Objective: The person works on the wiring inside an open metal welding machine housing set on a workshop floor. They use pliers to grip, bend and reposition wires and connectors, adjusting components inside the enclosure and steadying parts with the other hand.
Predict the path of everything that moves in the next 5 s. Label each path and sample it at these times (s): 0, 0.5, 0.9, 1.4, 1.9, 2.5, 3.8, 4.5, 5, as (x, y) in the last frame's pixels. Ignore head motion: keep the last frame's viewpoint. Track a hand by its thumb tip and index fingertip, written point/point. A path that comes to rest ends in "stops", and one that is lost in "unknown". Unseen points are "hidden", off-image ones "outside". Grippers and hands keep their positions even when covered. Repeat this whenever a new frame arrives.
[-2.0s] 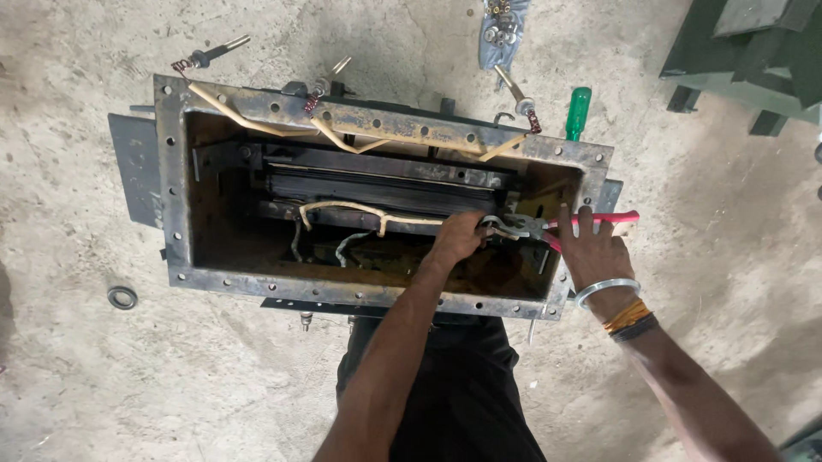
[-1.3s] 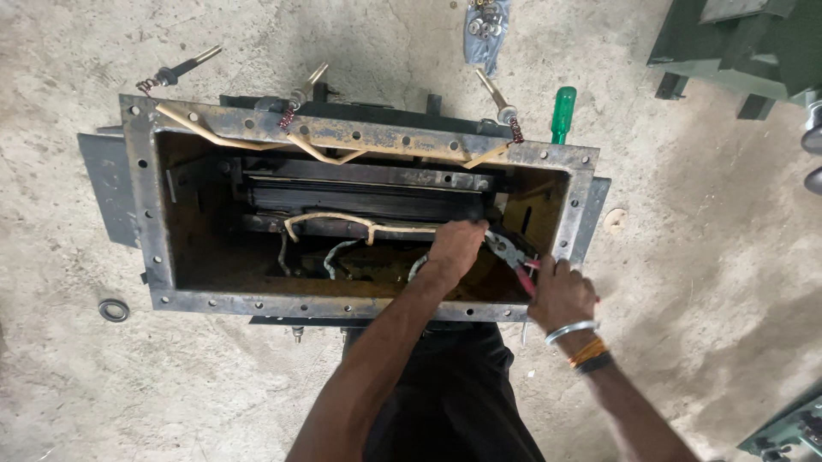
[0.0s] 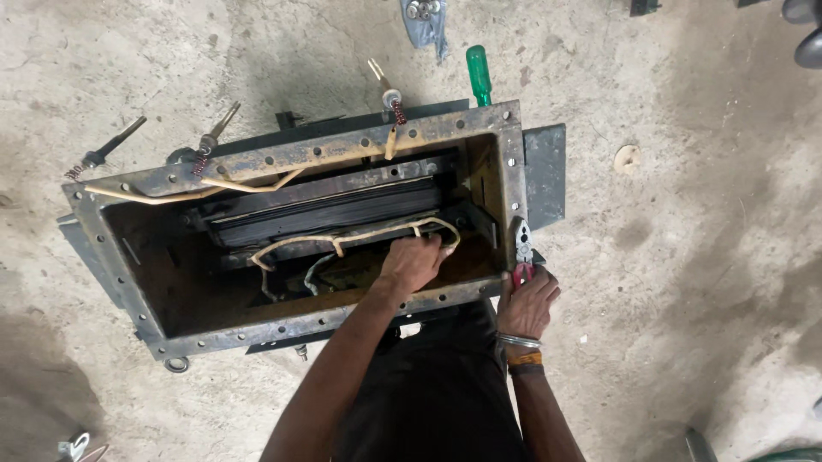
red-handled pliers: (523, 261) (518, 258) (518, 258) (518, 258) (518, 258) (518, 258) (534, 278) (538, 262) (523, 254)
cream-sleeved wire with looped metal end: (434, 221) (435, 218) (437, 224) (439, 225) (444, 238) (443, 230) (433, 215) stops
left hand: (443, 252)/(431, 250) (415, 221)/(417, 244) (437, 255)/(428, 272) (439, 286)/(419, 287) (414, 289)/(425, 276) (413, 280)/(423, 269) (429, 266)/(428, 253) (421, 251)/(424, 244) (423, 260)/(425, 246)
right hand: (504, 274)/(540, 266) (489, 270)/(485, 255) (463, 234)/(459, 244) (461, 240)/(464, 239) (467, 263)/(461, 270) (466, 252)/(459, 262) (523, 314)/(547, 296) (514, 282)/(548, 272) (485, 265)/(502, 247)

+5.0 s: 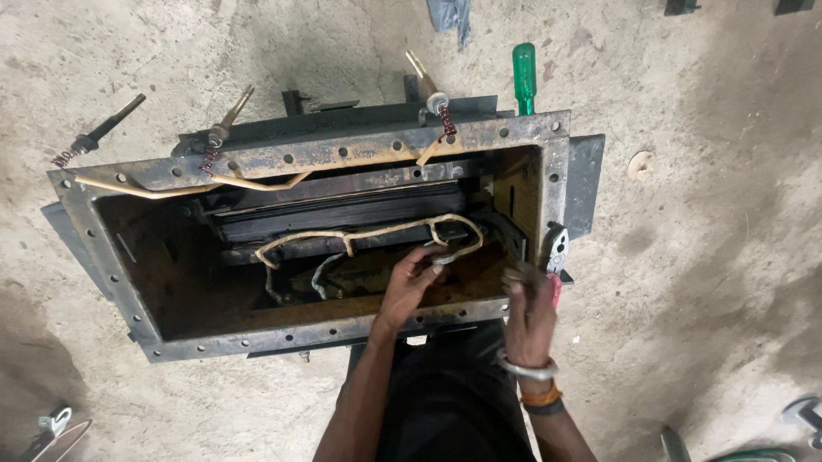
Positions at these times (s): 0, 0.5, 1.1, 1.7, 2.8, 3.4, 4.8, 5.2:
cream-sleeved wire with looped metal end: (456, 217) (453, 221) (451, 219) (459, 233) (466, 238) (468, 240) (463, 227) (459, 232)
left hand: (441, 268)/(443, 252) (482, 246)/(466, 250) (489, 260)/(470, 264) (473, 284)/(452, 278) (432, 291)/(429, 297) (436, 300)/(433, 295) (448, 291)/(444, 284) (408, 299)/(413, 291)
right hand: (511, 281)/(528, 261) (475, 228)/(478, 237) (494, 279)/(484, 265) (479, 280)/(483, 280) (470, 285)/(477, 276) (470, 291)/(480, 291) (475, 273)/(463, 265) (443, 276)/(442, 270)

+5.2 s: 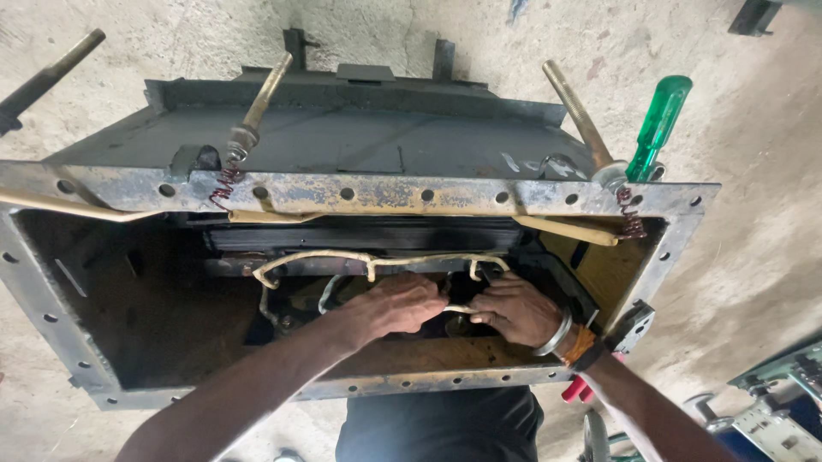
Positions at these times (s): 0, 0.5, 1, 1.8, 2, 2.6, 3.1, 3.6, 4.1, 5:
left hand: (419, 319)/(425, 310) (469, 318)/(458, 319) (474, 319)/(459, 325) (492, 316)/(479, 321) (488, 316)/(472, 323) (442, 304)/(445, 297) (444, 322)/(459, 309) (454, 314)/(464, 301) (460, 266)/(464, 249) (476, 340)/(464, 326)
right hand: (480, 318)/(477, 309) (477, 326)/(492, 323) (485, 324)/(490, 321) (508, 318)/(504, 311) (508, 319)/(505, 313) (510, 318)/(498, 312) (513, 323)/(502, 310) (531, 301)/(548, 281) (502, 294)/(513, 292) (510, 316)/(506, 292)

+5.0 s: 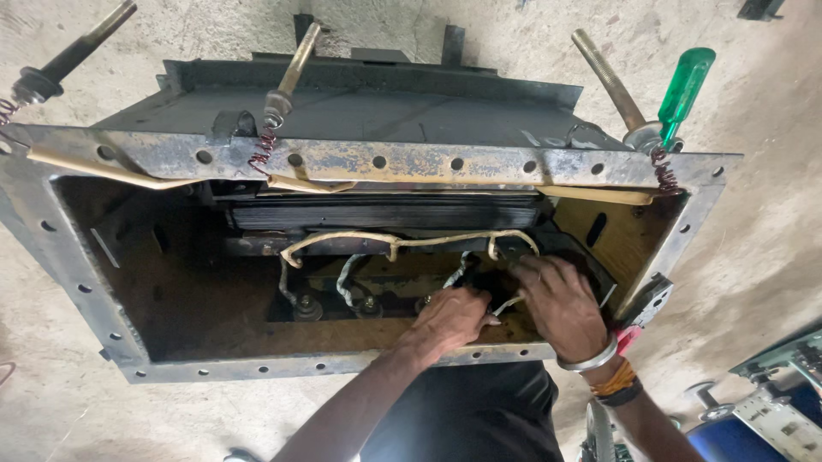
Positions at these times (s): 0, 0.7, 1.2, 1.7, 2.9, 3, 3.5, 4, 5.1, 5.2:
red-handled pliers: (633, 327) (633, 327) (633, 327) (633, 327) (534, 342) (526, 332) (507, 303) (496, 308) (471, 321) (483, 326)
cream-sleeved wire with looped metal end: (516, 234) (515, 237) (516, 238) (521, 232) (534, 236) (540, 240) (546, 247) (541, 246) (522, 239) (532, 245)
left hand: (491, 319)/(478, 307) (474, 308)/(473, 287) (470, 312)/(488, 298) (548, 312)/(533, 317) (515, 267)/(519, 264) (514, 267)/(518, 265) (523, 285)/(524, 266) (516, 286)/(514, 271) (491, 277)/(474, 267) (505, 274)/(488, 267)
right hand: (527, 293)/(523, 270) (533, 308)/(516, 292) (493, 311)/(498, 293) (573, 325)/(578, 299) (540, 368)/(550, 356) (534, 368)/(550, 351) (516, 345)/(539, 324) (510, 345)/(526, 314) (480, 370)/(465, 337) (487, 376)/(476, 349)

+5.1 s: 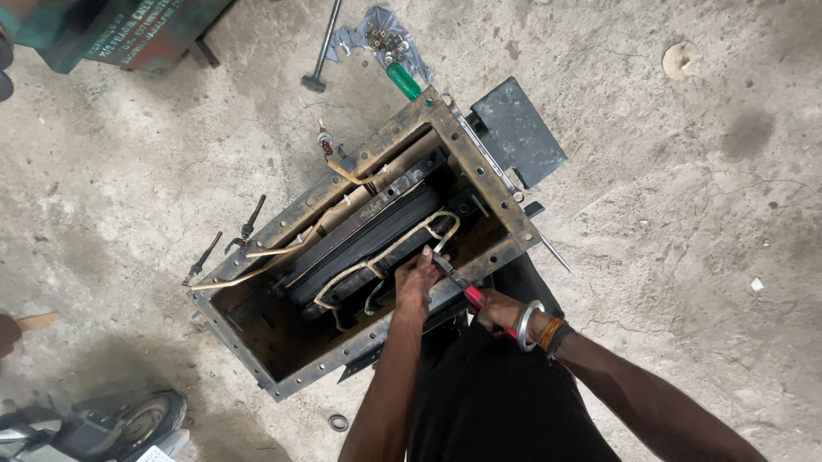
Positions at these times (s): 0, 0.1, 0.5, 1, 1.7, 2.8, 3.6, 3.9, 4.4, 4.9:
red-handled pliers: (470, 293) (469, 289) (479, 292) (477, 279) (472, 291) (483, 292) (488, 287) (485, 287) (488, 288) (486, 297)
left hand: (428, 249)/(429, 252) (428, 242)/(434, 246) (404, 244)/(430, 247) (424, 245)/(440, 258) (425, 254)/(433, 275) (430, 265)/(443, 286) (431, 259)/(445, 274) (433, 263)/(447, 280) (433, 266)/(446, 281) (434, 270)/(442, 279)
right hand: (485, 323)/(472, 307) (480, 322)/(470, 308) (484, 324)/(472, 294) (474, 307)/(475, 304) (464, 308)/(477, 305) (475, 307)/(490, 312) (481, 305)/(481, 304) (477, 309)/(492, 310) stops

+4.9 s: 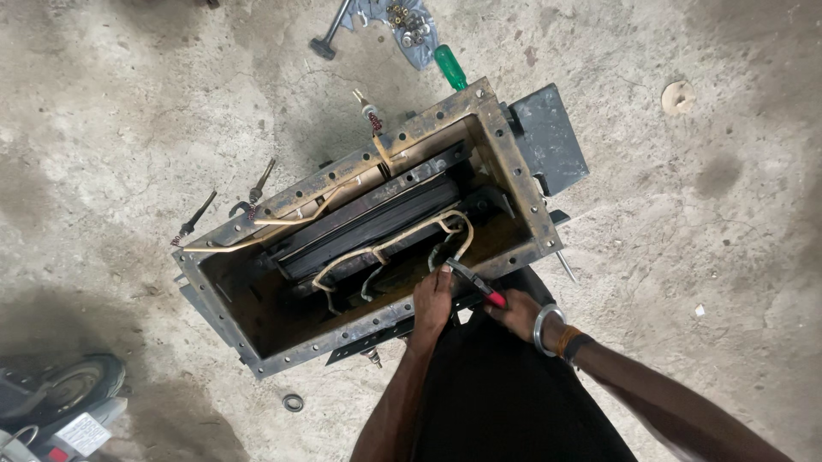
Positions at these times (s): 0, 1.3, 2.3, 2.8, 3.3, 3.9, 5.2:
red-handled pliers: (491, 295) (531, 300) (483, 289) (460, 288) (538, 236) (541, 221) (554, 232)
cream-sleeved wire with looped metal end: (456, 213) (457, 206) (447, 196) (451, 204) (453, 203) (452, 202) (473, 218)
left hand: (445, 263)/(448, 272) (428, 251)/(434, 240) (401, 213)/(405, 221) (385, 228)/(409, 236) (408, 225)/(419, 234) (425, 216)/(436, 224) (462, 273)/(465, 268)
right hand: (486, 307)/(500, 315) (526, 321)/(530, 319) (483, 310)/(490, 297) (458, 310)/(465, 312) (524, 254)/(553, 243) (524, 248)/(557, 223) (465, 256)/(469, 252)

